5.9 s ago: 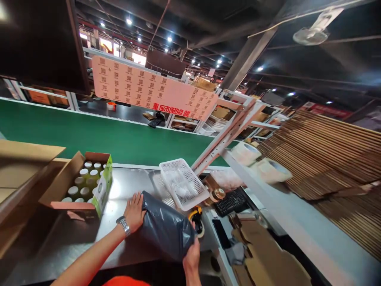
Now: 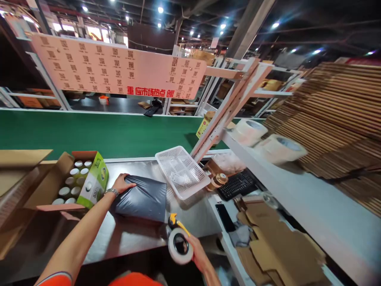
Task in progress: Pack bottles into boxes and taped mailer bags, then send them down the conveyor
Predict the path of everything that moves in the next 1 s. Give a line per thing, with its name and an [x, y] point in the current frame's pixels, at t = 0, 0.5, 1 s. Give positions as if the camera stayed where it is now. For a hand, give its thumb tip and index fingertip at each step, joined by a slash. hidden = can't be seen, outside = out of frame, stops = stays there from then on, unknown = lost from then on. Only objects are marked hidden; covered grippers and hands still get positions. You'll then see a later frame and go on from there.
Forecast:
dark gray mailer bag: [142, 199] [131, 213] hidden
tape roll with yellow cutter: [179, 243] [175, 261] [169, 282]
left hand: [135, 184]/[130, 176] [115, 215]/[102, 213] unknown

